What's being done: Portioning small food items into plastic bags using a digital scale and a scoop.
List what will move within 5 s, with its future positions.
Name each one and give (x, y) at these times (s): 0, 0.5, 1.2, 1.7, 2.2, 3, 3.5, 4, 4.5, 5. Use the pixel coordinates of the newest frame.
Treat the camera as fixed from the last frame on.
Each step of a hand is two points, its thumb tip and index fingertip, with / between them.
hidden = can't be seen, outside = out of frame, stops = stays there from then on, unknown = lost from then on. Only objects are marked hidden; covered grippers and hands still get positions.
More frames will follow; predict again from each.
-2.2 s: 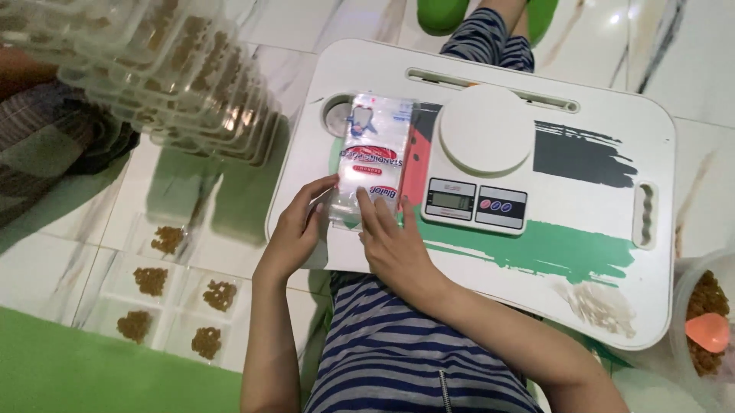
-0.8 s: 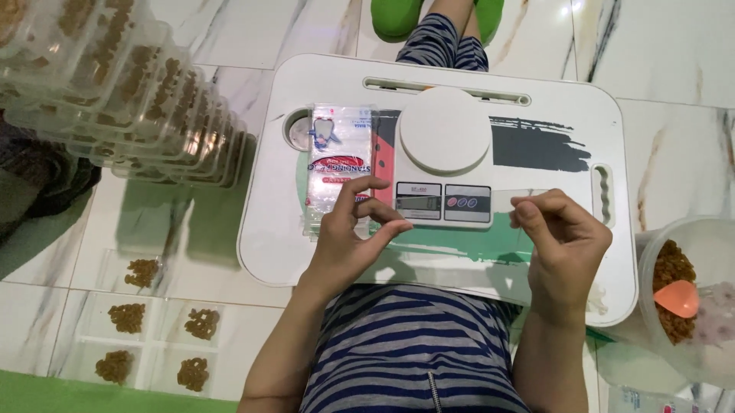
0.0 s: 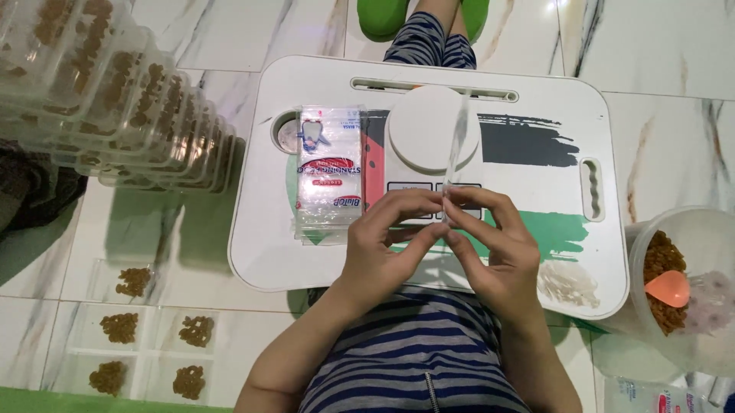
clear plastic zip pouch: (455, 161) (438, 181) (426, 176) (416, 191) (446, 166) (479, 199) (483, 203) (478, 215) (472, 218) (460, 218)
left hand: (448, 229)/(439, 206) (449, 245)/(443, 230) (464, 238)/(450, 238) (457, 240)/(443, 252) (489, 254)/(472, 261) (421, 170)/(409, 163) (417, 176)/(423, 173) (414, 205)/(420, 203) (405, 188)/(416, 190) (405, 167)/(417, 170)
right hand: (443, 227)/(444, 203) (444, 251)/(450, 220) (457, 223)/(450, 221) (473, 227)/(474, 219) (458, 213)/(478, 171) (497, 239)/(492, 190) (501, 238)/(491, 190) (510, 249)/(487, 204) (509, 253)/(484, 204) (495, 246)/(479, 200)

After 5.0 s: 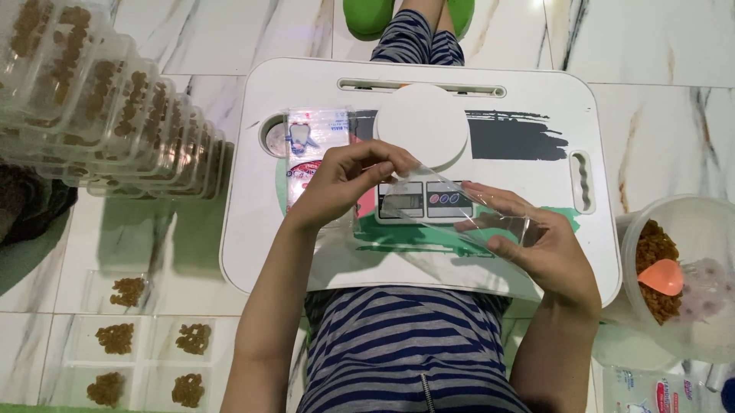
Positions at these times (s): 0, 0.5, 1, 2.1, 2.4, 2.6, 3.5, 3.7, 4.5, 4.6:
clear plastic zip pouch: (450, 216) (450, 214) (426, 178) (418, 197) (415, 202) (414, 200) (413, 202) (409, 206) (408, 217) (415, 218)
orange plastic scoop: (663, 276) (663, 276) (663, 276) (676, 274) (670, 283) (693, 301) (655, 268) (669, 269) (565, 213) (532, 211)
left hand: (393, 167)/(405, 169) (391, 177)/(396, 183) (454, 206)/(475, 177) (437, 234)/(435, 198) (435, 234)/(431, 192) (437, 237)/(430, 192) (431, 244)/(426, 189) (430, 251)/(421, 192) (460, 252)/(451, 186) (464, 251)/(453, 185)
right hand: (485, 243)/(469, 197) (486, 242)/(472, 199) (435, 220)/(444, 179) (635, 276)/(634, 293) (696, 324)/(689, 315) (709, 332)/(709, 329) (680, 306)/(671, 301) (696, 310)/(684, 310) (651, 253)/(627, 240) (615, 247)/(596, 233)

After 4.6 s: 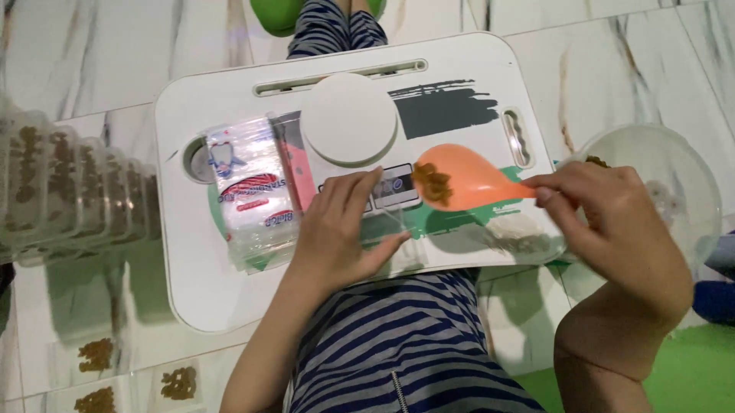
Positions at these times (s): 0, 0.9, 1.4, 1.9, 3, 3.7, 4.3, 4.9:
clear plastic zip pouch: (350, 213) (350, 209) (354, 209) (354, 211) (364, 211) (360, 212) (363, 127) (362, 128)
orange plastic scoop: (462, 179) (572, 126) (631, 219) (603, 201) (533, 167) (444, 183) (512, 169) (518, 172)
left hand: (408, 234)/(380, 171) (417, 224)/(380, 164) (412, 225)/(379, 162) (411, 228)/(379, 163) (422, 234)/(391, 164) (423, 229)/(389, 163) (386, 162)/(422, 96) (293, 181)/(270, 151)
right hand: (544, 197)/(526, 186) (631, 195)/(633, 175) (637, 241)/(649, 239) (621, 234)/(622, 245) (612, 209)/(589, 190) (528, 216)/(503, 191) (581, 212)/(560, 197) (586, 211)/(568, 197)

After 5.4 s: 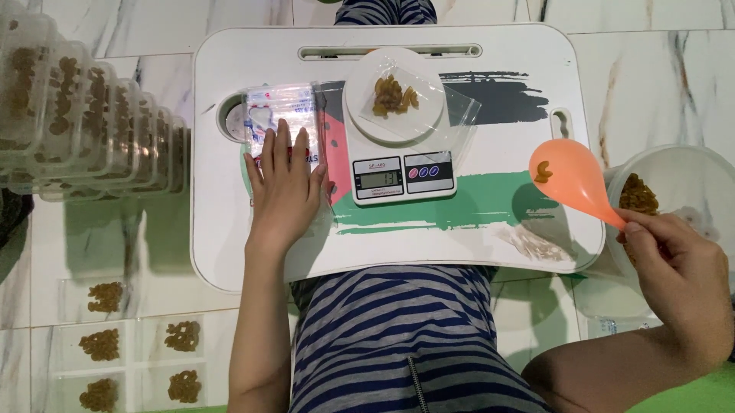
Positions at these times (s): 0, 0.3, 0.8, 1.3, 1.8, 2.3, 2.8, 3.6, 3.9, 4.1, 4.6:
clear plastic zip pouch: (415, 106) (415, 106) (416, 102) (419, 105) (446, 128) (439, 126) (421, 101) stops
orange plastic scoop: (571, 178) (569, 179) (577, 181) (571, 178) (580, 128) (560, 113) (594, 149) (658, 191) (660, 207) (672, 221) (650, 246)
left hand: (317, 166)/(302, 131) (330, 172)/(304, 130) (437, 171)/(475, 81) (436, 164)/(476, 88) (496, 174)/(491, 102) (483, 167)/(486, 93) (450, 144)/(469, 51) (315, 157)/(297, 121) (321, 163)/(299, 126) (322, 157)/(305, 122) (324, 157)/(306, 123)
right hand: (637, 230)/(616, 210) (632, 228)/(613, 214) (643, 235)/(620, 215) (637, 232)/(616, 212) (641, 190)/(617, 168) (630, 181)/(609, 156) (656, 208)/(642, 187) (704, 244)/(706, 219) (683, 252)/(669, 238) (689, 260)/(671, 246) (686, 256)/(665, 266)

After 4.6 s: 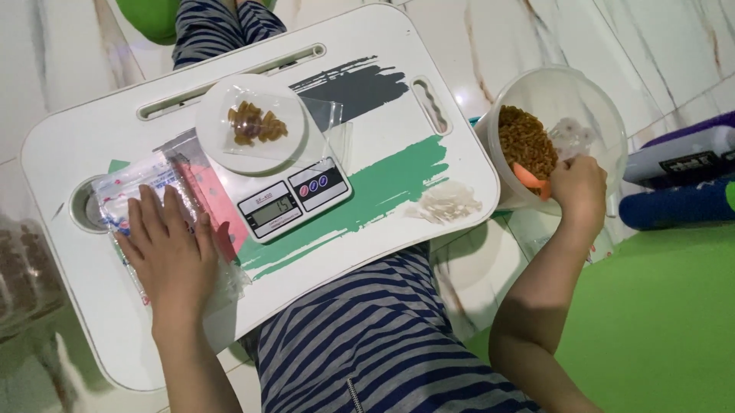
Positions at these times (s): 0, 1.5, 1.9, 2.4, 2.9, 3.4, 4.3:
clear plastic zip pouch: (283, 126) (277, 163) (290, 162) (291, 170) (285, 178) (293, 169) outside
orange plastic scoop: (529, 178) (488, 187) (488, 187) (488, 187) (488, 187) (488, 187) hidden
left hand: (199, 217)/(168, 190) (296, 238)/(264, 202) (288, 227)/(283, 230) (272, 220)/(276, 233) (265, 216)/(267, 216) (285, 233)/(270, 214) outside
right hand: (565, 172)/(554, 185) (282, 230)/(282, 214) (287, 221)/(286, 204) (278, 219)/(274, 209) (271, 225)/(270, 215) (283, 204)/(279, 191) (320, 190)/(310, 167)

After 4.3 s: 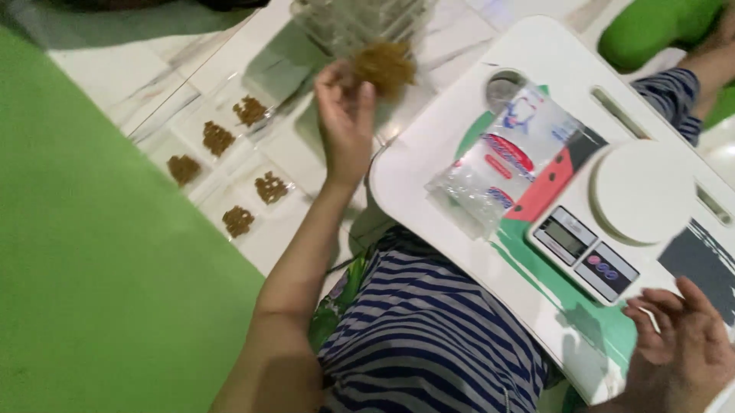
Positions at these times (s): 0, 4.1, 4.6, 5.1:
clear plastic zip pouch: (377, 52) (316, 155) stops
clear plastic zip pouch: hidden (496, 203) (496, 219) (730, 350)
left hand: (369, 89)/(348, 68) (482, 207)/(484, 205) (494, 223)/(488, 222) outside

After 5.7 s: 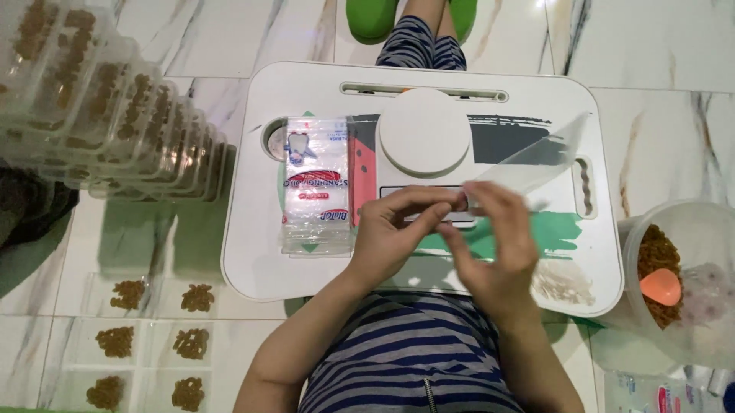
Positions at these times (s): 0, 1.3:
clear plastic zip pouch: (523, 166) (461, 228)
left hand: (450, 205)/(454, 193) (470, 253)/(466, 235)
right hand: (444, 218)/(469, 186) (524, 223)/(487, 206)

